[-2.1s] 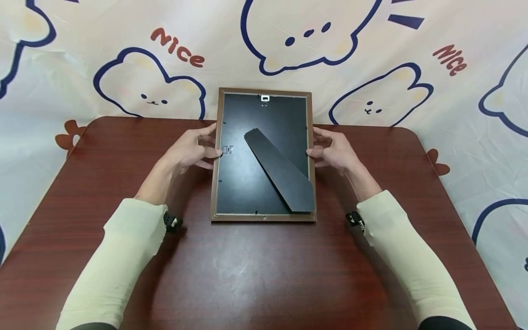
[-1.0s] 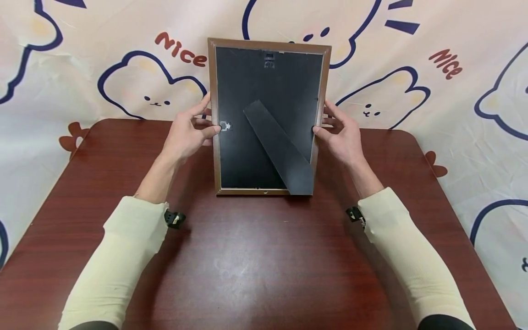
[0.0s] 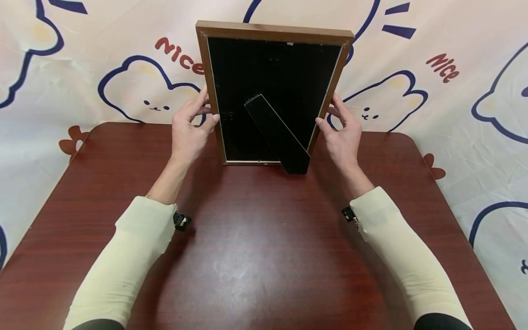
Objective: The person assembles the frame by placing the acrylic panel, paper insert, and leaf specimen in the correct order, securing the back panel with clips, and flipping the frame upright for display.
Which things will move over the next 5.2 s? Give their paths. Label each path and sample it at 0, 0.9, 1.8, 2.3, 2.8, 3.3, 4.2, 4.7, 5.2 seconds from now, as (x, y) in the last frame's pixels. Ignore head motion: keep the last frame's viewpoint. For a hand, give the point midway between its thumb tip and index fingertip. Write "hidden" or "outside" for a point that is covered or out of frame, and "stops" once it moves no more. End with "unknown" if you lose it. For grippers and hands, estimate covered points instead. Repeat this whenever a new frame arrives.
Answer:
brown wooden picture frame with leaf specimen: (270, 103) (270, 102) (273, 107) (273, 112) (274, 115) (274, 115) (278, 114) (291, 115) (302, 114)
left hand: (208, 99) (209, 100) (207, 110) (209, 118) (210, 122) (210, 124) (212, 130) (224, 140) (240, 150)
right hand: (319, 103) (313, 123) (294, 167) (292, 175) (295, 176) (329, 134) (327, 127) (293, 140) (269, 136)

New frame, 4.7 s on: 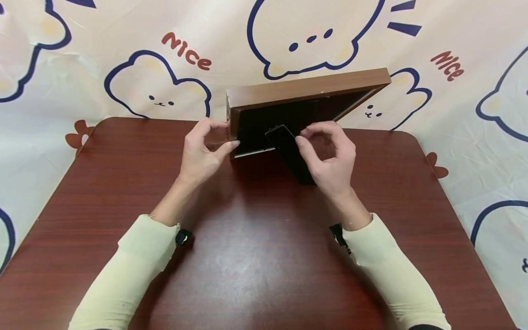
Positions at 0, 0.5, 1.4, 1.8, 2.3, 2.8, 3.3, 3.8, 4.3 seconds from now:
brown wooden picture frame with leaf specimen: (295, 111) (307, 109) (319, 115) (320, 121) (318, 123) (311, 126) (306, 131) (298, 131) (291, 130)
left hand: (228, 135) (245, 145) (264, 142) (310, 90) (364, 63) (337, 67) (315, 73) (293, 75) (267, 77)
right hand: (297, 135) (275, 130) (304, 126) (308, 132) (312, 138) (325, 142) (337, 143) (351, 137) (362, 121)

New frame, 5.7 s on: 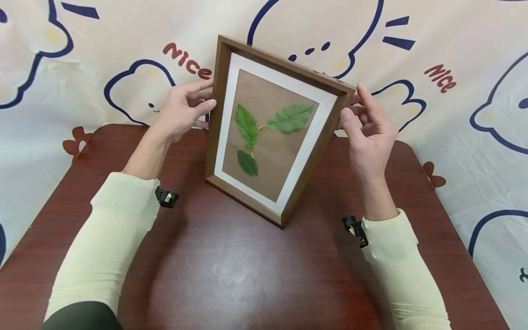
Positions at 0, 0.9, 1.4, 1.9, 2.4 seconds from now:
brown wooden picture frame with leaf specimen: (271, 134) (267, 124) stops
right hand: (346, 98) (334, 61) (332, 59) (330, 67) (329, 68)

